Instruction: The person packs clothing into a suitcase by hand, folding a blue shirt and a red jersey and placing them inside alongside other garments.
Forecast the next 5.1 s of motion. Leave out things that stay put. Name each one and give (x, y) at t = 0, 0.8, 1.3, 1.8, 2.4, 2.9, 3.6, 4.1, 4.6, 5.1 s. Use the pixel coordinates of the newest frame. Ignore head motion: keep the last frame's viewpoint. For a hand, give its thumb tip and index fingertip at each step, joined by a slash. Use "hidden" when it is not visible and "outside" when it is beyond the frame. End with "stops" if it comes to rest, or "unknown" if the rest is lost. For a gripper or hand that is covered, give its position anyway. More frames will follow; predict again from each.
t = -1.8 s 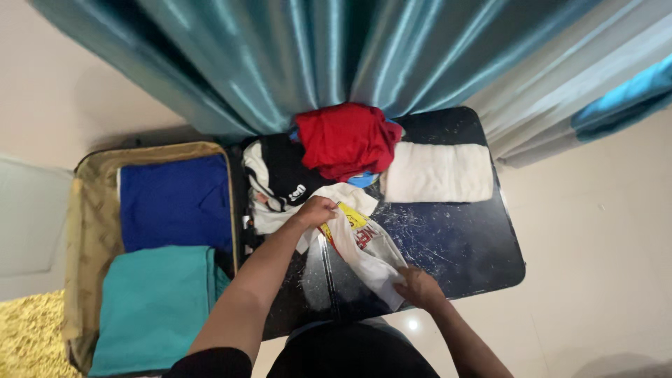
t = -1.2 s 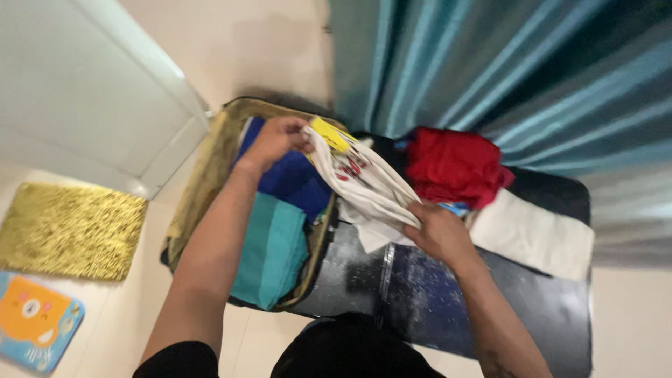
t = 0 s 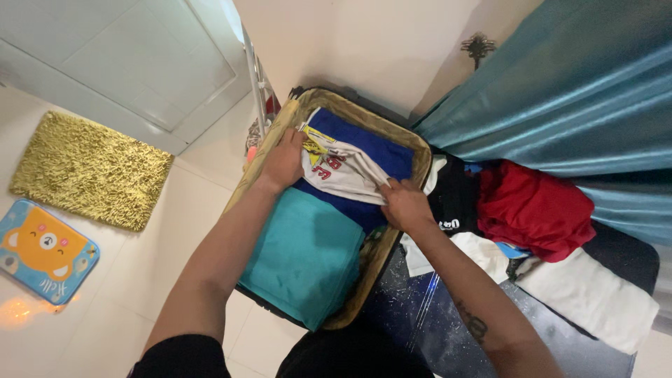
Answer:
left hand: (299, 159)/(304, 139) (310, 145)/(307, 128) (342, 157)/(337, 115) (339, 160)/(327, 123) (340, 160)/(328, 124) (364, 171)/(359, 140) (435, 330)/(430, 299) (448, 375)/(448, 333) (446, 376)/(447, 338) outside/(443, 344)
right hand: (383, 207)/(383, 190) (387, 180)/(390, 174) (355, 184)/(380, 150) (345, 195)/(377, 150) (345, 196)/(377, 152) (371, 205)/(381, 173) (477, 351)/(489, 325) outside/(532, 370) (517, 373)/(541, 345) (562, 317)/(577, 295)

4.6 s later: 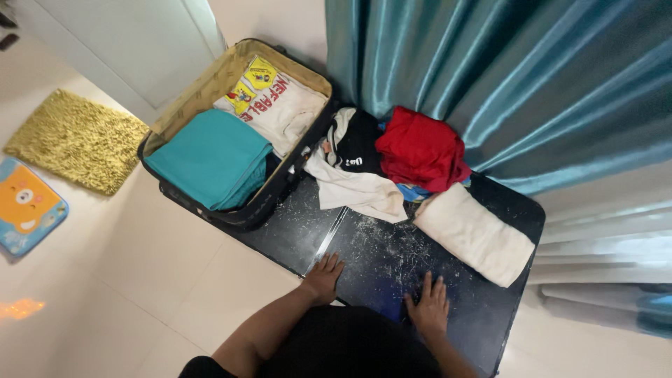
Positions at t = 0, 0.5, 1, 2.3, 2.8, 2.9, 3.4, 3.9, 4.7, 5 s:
folded white towel: (475, 234) (475, 233) (507, 214) (504, 206) stops
red number 27 jersey: (420, 148) (420, 148) (420, 148) (416, 146) (407, 154) (396, 166) (375, 210) (379, 221) (389, 243) (390, 244)
left hand: (337, 290)/(344, 259) (330, 298)/(340, 264) (339, 295)/(345, 259) (340, 295)/(347, 260) (337, 285)/(339, 258) (343, 274)/(342, 253) (360, 242)/(352, 230) (363, 244)/(350, 228) (375, 255)/(372, 234) (379, 263)/(377, 253)
right hand: (404, 296)/(428, 272) (455, 254)/(468, 233) (491, 234)/(499, 211) (419, 152)/(428, 161) (397, 191)/(401, 196) (391, 209)/(395, 213) (385, 271)/(391, 273) (384, 291)/(390, 294) (409, 320)/(414, 323) (405, 301)/(430, 291)

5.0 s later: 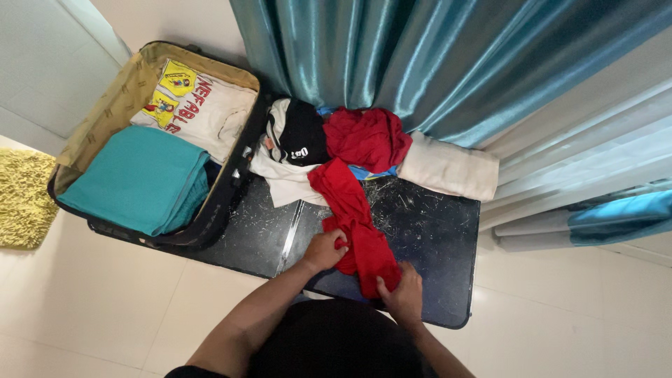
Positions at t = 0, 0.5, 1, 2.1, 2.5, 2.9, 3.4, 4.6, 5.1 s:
red number 27 jersey: (354, 228) (350, 221) (358, 229) (352, 208) (338, 219) (329, 220) (354, 228) (391, 192) (413, 118)
left hand: (347, 249)/(343, 240) (344, 254)/(346, 250) (330, 227)/(336, 212) (305, 183)/(308, 169) (305, 174)/(299, 168) (286, 167)/(281, 165) (312, 185)/(311, 169) (328, 118)/(327, 114) (351, 6)/(349, 9)
right hand: (379, 279)/(400, 264) (370, 257)/(376, 245) (414, 243)/(410, 243) (401, 258)/(398, 242) (351, 297)/(356, 284) (340, 291)/(352, 273) (398, 242)/(408, 240) (463, 182)/(475, 177) (544, 124)/(550, 112)

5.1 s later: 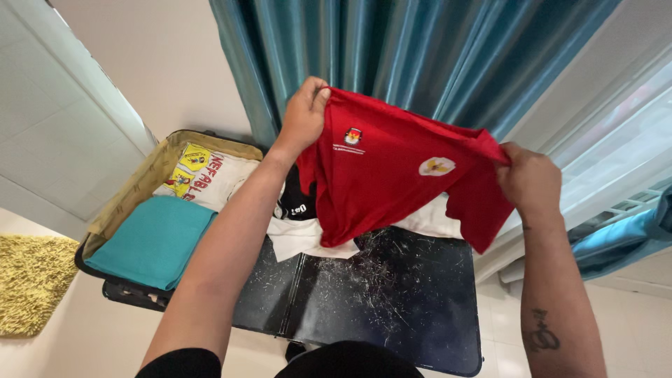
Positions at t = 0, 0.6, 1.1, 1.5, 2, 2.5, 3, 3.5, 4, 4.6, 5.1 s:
red number 27 jersey: (394, 168) (450, 191) (578, 272) (651, 361) (643, 376) (587, 338) (497, 307) (431, 287) (391, 276) (380, 293) (376, 295)
left hand: (326, 88)/(325, 90) (406, 134)/(405, 130) (535, 166)/(549, 164) (624, 220)/(631, 220) (624, 238)/(629, 238) (603, 229)/(609, 231) (516, 197)/(518, 202) (403, 195)/(414, 196) (336, 198)/(347, 195) (288, 227)/(296, 221) (294, 273)/(289, 262)
right hand: (496, 160)/(499, 151) (599, 197)/(593, 185) outside outside outside outside outside/(532, 375) (371, 331)/(371, 326) (306, 329)/(306, 326) (260, 332)/(263, 330) (279, 326)/(283, 319)

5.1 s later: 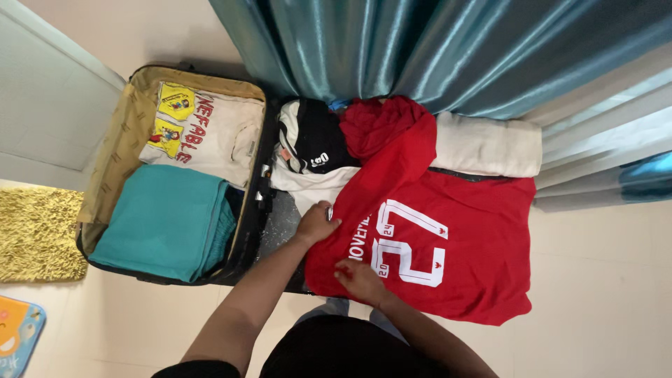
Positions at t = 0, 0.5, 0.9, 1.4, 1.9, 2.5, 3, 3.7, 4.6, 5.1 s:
left hand: (339, 221)/(330, 208) (380, 160)/(368, 144) (400, 151)/(387, 141) (372, 128)/(363, 128) (375, 161)/(364, 151) (327, 253)/(303, 249) (310, 247)/(310, 249) (328, 280)/(318, 278) (331, 296)/(326, 293) (345, 316)/(333, 303)
right hand: (335, 277)/(336, 268) (460, 210)/(465, 203) (504, 197)/(509, 186) (503, 202)/(503, 180) (468, 221)/(481, 201) (481, 288)/(499, 274) (527, 291)/(523, 295) (537, 307)/(528, 310) (528, 304)/(524, 313) (516, 313)/(516, 317)

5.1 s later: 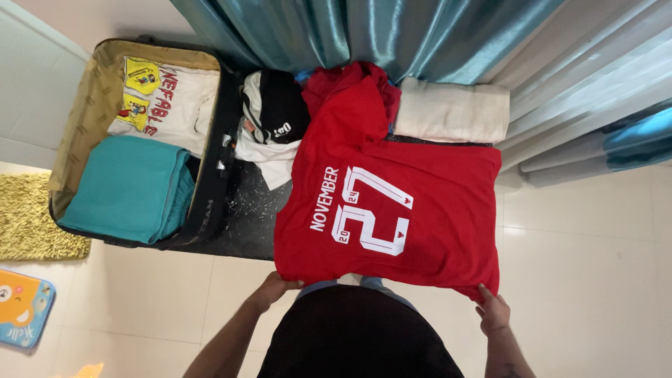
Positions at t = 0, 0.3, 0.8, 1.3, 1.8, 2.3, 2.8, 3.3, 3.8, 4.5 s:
red number 27 jersey: (386, 205) (387, 204) (388, 186) (386, 181) (387, 182) (385, 190) (385, 193) (386, 193) (386, 198) (381, 198)
left hand: (305, 282)/(299, 272) (291, 264)/(291, 263) (290, 194)/(290, 192) (293, 214)/(278, 201) (280, 214)/(273, 211) (275, 228)/(273, 225) (314, 246)/(308, 228) (312, 251)/(305, 226) (284, 228)/(274, 219) (274, 241)/(269, 240)
right hand: (480, 281)/(483, 286) (494, 275)/(497, 277) (516, 240)/(522, 239) (483, 243)/(491, 250) (491, 240)/(503, 242) (500, 246)/(508, 247) (408, 253)/(420, 229) (459, 250)/(479, 234) (342, 237)/(346, 248) (354, 234)/(353, 236)

